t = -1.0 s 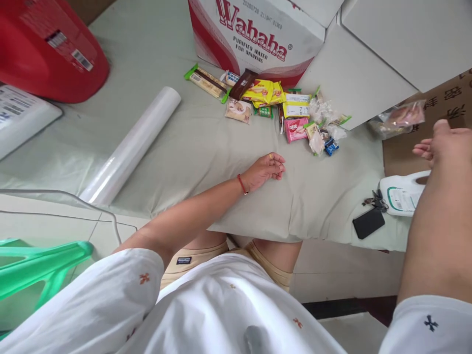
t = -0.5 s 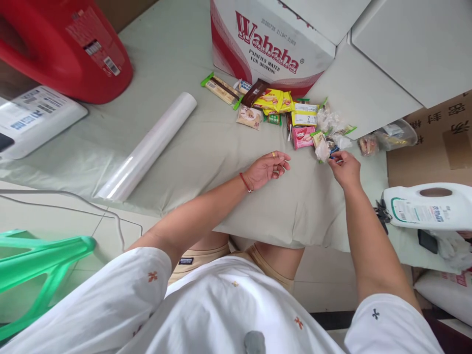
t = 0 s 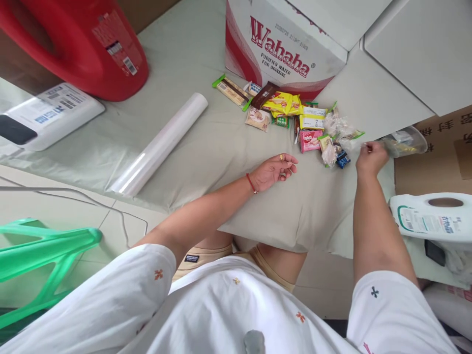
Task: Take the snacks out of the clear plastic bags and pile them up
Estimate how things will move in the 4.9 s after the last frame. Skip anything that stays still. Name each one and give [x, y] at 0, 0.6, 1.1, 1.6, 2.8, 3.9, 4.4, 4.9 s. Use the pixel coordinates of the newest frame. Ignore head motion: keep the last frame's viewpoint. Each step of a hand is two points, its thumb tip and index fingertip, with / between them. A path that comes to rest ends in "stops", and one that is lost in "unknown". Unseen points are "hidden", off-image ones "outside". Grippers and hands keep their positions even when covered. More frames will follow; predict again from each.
clear plastic wrap piece: [355, 148] [299, 166] [307, 162] [322, 168] [324, 169] [306, 194] [324, 270] [273, 222]
left hand: [295, 165]/[295, 164] [298, 165]/[288, 162] [299, 164]/[285, 167] [296, 160]/[284, 162] [296, 161]/[282, 168] [291, 165]/[282, 163] [288, 153]/[278, 159] [250, 165]/[250, 166]
right hand: [363, 149]/[359, 146] [305, 167]/[307, 168] [296, 175]/[298, 173] [317, 173]/[315, 174] [325, 169]/[315, 175] [316, 175]/[314, 174] [354, 203]/[341, 203] [300, 183]/[297, 187]

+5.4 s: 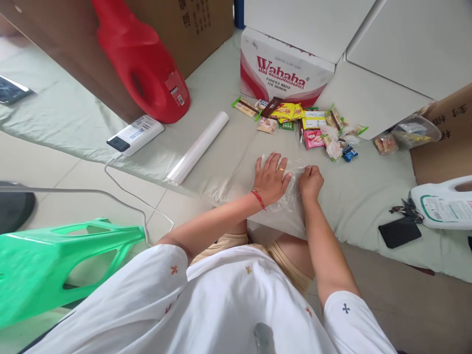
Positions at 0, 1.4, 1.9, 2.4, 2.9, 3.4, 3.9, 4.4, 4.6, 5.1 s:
clear plastic wrap piece: [288, 189] [298, 192] [289, 190] [290, 195] [290, 199] [290, 190] [290, 180] [289, 179] [293, 177] [292, 181]
pink wafer packet: [313, 139] [313, 139] [310, 137] [309, 168] [288, 188] [288, 188] [288, 188] [288, 188] [292, 185] [292, 186]
left hand: [288, 173]/[287, 160] [284, 182]/[287, 174] [274, 200]/[279, 175] [273, 203]/[279, 173] [272, 201]/[278, 170] [270, 215]/[271, 218] [270, 181]/[268, 185] [258, 172]/[256, 159] [281, 187]/[289, 182] [286, 190]/[293, 188]
right hand: [309, 167]/[303, 170] [258, 236]/[256, 213] [300, 141]/[317, 136] [319, 164]/[323, 163] [303, 190]/[310, 184] [308, 212]/[303, 212] [305, 190]/[304, 179] [320, 177]/[320, 175] [314, 163]/[312, 156] [298, 175]/[296, 177]

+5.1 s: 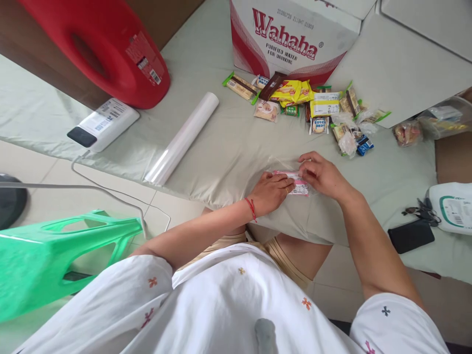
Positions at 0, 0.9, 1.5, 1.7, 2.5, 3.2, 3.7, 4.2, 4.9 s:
clear plastic wrap piece: [295, 180] [295, 185] [301, 185] [300, 186] [296, 176] [293, 180] [287, 171] [296, 175] [293, 172]
pink wafer packet: [295, 184] [291, 184] [294, 181] [293, 183] [295, 175] [292, 179] [287, 170] [294, 174] [292, 170]
left hand: [288, 191]/[296, 187] [267, 182]/[265, 180] [285, 177]/[287, 184] [283, 185]/[290, 182] [284, 185]/[290, 175] [289, 202]/[296, 184] [291, 193]/[296, 176] [290, 184]/[298, 173] [290, 159]/[292, 169]
right hand: [302, 174]/[300, 176] [313, 202]/[306, 192] [293, 203]/[284, 193] [321, 183]/[329, 178] [290, 185]/[285, 183] [302, 205]/[294, 187] [300, 201]/[293, 174] [310, 188]/[319, 169] [292, 169]/[290, 162]

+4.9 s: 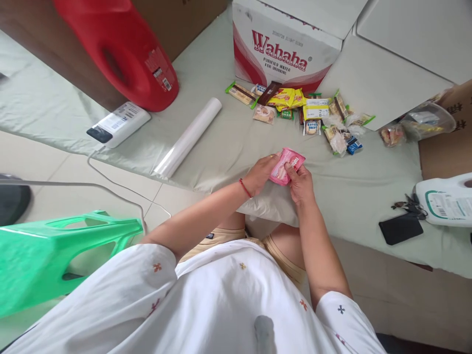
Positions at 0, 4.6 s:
clear plastic wrap piece: [287, 166] [383, 125]
pink wafer packet: [287, 166] [383, 125]
clear plastic wrap piece: [356, 130] [297, 163]
left hand: [284, 154]/[287, 163] [293, 152]/[291, 153]

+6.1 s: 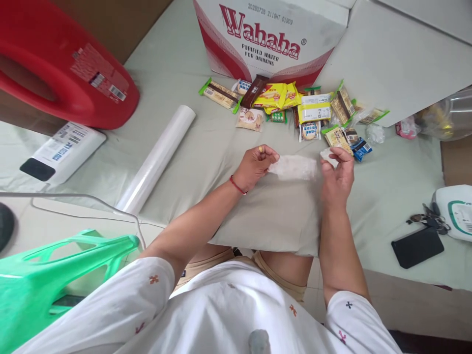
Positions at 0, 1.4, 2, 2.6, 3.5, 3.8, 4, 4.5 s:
clear plastic wrap piece: [295, 168] [294, 177] [303, 176] [284, 197] [293, 206] [288, 208] [286, 209] [287, 200]
left hand: [283, 156]/[274, 158] [290, 161]/[276, 175] [268, 135]/[260, 155] [271, 143]/[266, 157] [269, 202]/[273, 191] [270, 204]/[276, 194] [267, 206]/[274, 195] [250, 191]/[256, 188]
right hand: [325, 165]/[327, 153] [314, 167]/[310, 162] [348, 177]/[346, 178] [316, 212]/[306, 206] [331, 223]/[333, 221] [298, 212]/[322, 183] [299, 179]/[297, 178] [325, 183]/[323, 188]

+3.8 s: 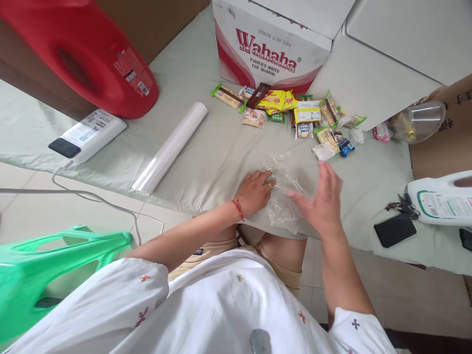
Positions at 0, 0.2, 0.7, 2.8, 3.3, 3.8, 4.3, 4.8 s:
clear plastic wrap piece: [285, 193] [284, 193] [284, 184] [280, 183] [282, 186] [276, 196] [281, 192] [299, 187]
green-edged cracker packet: [330, 109] [330, 109] [330, 109] [327, 103] [326, 150] [286, 181] stops
left hand: [269, 190]/[275, 182] [267, 191]/[273, 182] [255, 171]/[259, 172] [273, 169]/[276, 154] [273, 168]/[277, 154] [273, 169]/[276, 152] [267, 145]/[256, 140] [288, 142]/[289, 136]
right hand: [295, 188]/[314, 164] [295, 166]/[293, 166] [316, 171]/[315, 176] [319, 113]/[329, 105] [320, 140]/[326, 143] [280, 174]/[295, 173] [237, 205]/[248, 189] [289, 206]/[289, 208]

